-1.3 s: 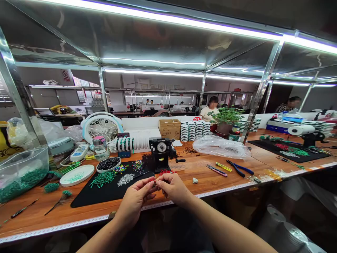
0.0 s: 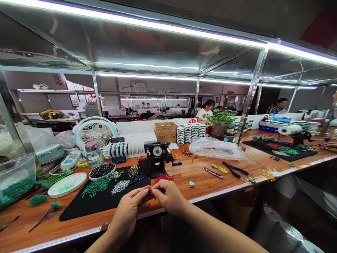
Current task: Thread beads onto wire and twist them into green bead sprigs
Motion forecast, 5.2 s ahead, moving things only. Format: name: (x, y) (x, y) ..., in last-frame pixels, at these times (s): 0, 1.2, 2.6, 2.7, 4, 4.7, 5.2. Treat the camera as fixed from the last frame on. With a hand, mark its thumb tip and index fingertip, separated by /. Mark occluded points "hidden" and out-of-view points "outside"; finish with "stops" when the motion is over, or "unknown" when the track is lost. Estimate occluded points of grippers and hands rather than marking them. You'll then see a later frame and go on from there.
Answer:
thin dark wire with small beads: (151, 189) (152, 193) (154, 194) (153, 194) (151, 193) (152, 195) (152, 196)
left hand: (150, 189)/(151, 188) (154, 186)/(151, 187) (154, 194)/(153, 200) (153, 194)/(151, 200) (153, 185)/(150, 192) (153, 195)/(149, 199) (151, 201)/(154, 195)
right hand: (153, 190)/(150, 194) (153, 193)/(153, 200) (156, 193)/(156, 199) (156, 193)/(155, 200) (156, 198)/(156, 203) (154, 199)/(153, 205) (153, 199)/(153, 207)

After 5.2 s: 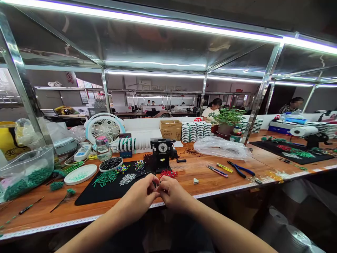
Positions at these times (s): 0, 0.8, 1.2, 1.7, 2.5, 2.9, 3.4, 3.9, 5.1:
left hand: (157, 192)/(159, 187) (156, 187)/(157, 190) (155, 186)/(155, 192) (154, 190)/(157, 194) (155, 190)/(156, 199) (156, 191)/(159, 197) (149, 194)/(161, 188) (155, 191)/(155, 195) (160, 183)/(161, 193)
right hand: (159, 191)/(158, 198) (158, 185)/(159, 185) (157, 191)/(157, 195) (160, 195)/(151, 192) (156, 188)/(152, 193) (160, 188)/(158, 189) (157, 183)/(157, 187) (156, 187)/(157, 194) (170, 176)/(170, 182)

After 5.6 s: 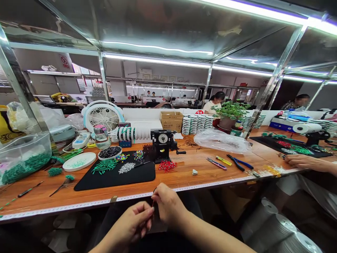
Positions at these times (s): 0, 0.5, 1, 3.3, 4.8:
thin dark wire with small beads: (153, 202) (149, 224) (154, 198) hidden (149, 207)
blue-handled pliers: (240, 163) (240, 163) (240, 163) (217, 159) (167, 222)
left hand: (156, 206)/(149, 218) (151, 227)/(145, 242) (158, 204)/(159, 207) unknown
right hand: (158, 197)/(155, 201) (153, 215)/(151, 218) (158, 188)/(156, 195) (217, 165)/(220, 170) (170, 233)/(180, 242)

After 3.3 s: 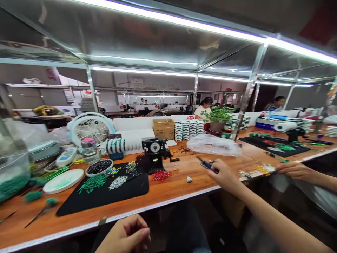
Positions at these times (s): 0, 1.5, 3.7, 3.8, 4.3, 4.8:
thin dark wire with small beads: hidden (142, 228) hidden (166, 193) (175, 182) (183, 174)
blue-handled pliers: (209, 166) (160, 244) (233, 164) stops
pink and purple thread snips: (208, 171) (208, 171) (209, 165) (206, 164) (194, 171) hidden
right hand: (210, 172)/(214, 177) outside (209, 165)/(213, 166) (210, 165)/(209, 166) (183, 179)/(186, 184) (192, 178)/(195, 189)

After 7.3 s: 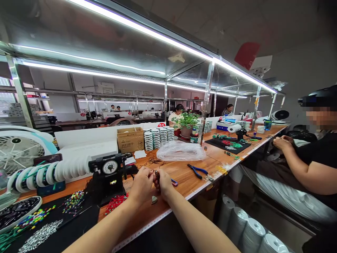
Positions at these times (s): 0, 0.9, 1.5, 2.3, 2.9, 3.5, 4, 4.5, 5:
thin dark wire with small beads: (155, 172) (155, 172) (154, 173) (139, 206) outside outside outside outside outside
slim yellow tool: (157, 177) (156, 177) (157, 178) (179, 173) (186, 177) stops
left hand: (152, 173)/(154, 179) (152, 174)/(154, 180) (153, 174)/(154, 180) (137, 201)/(136, 205) outside outside/(82, 248) outside/(87, 230) outside outside
right hand: (157, 170)/(156, 178) (158, 172)/(156, 179) (157, 169)/(155, 179) (175, 171)/(175, 172) outside outside outside outside outside

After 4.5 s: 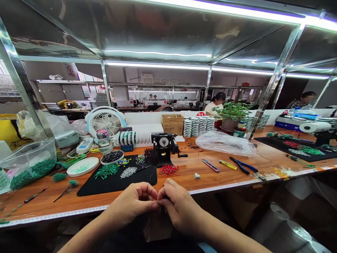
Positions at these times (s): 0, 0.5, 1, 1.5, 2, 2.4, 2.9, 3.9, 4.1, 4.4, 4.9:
thin dark wire with small beads: (158, 202) (159, 199) (159, 199) (158, 199) (156, 202) (157, 200) (141, 203) (127, 166) (131, 153) (137, 144) (137, 131)
left hand: (160, 206)/(158, 200) (159, 200)/(155, 207) (160, 200)/(156, 209) (157, 205)/(155, 211) (157, 208)/(154, 215) (155, 198)/(152, 209) (140, 202)/(135, 214) (119, 162)/(119, 171) (129, 152)/(128, 160) (136, 143)/(137, 150) (137, 130)/(136, 133)
right hand: (164, 200)/(161, 205) (167, 198)/(161, 200) (168, 196)/(162, 198) (163, 193)/(161, 197) (158, 206)/(155, 212) (159, 203)/(160, 207) (139, 206)/(142, 208) (134, 155)/(134, 159) (136, 148)/(136, 152) (141, 141)/(140, 144) (140, 130)/(139, 129)

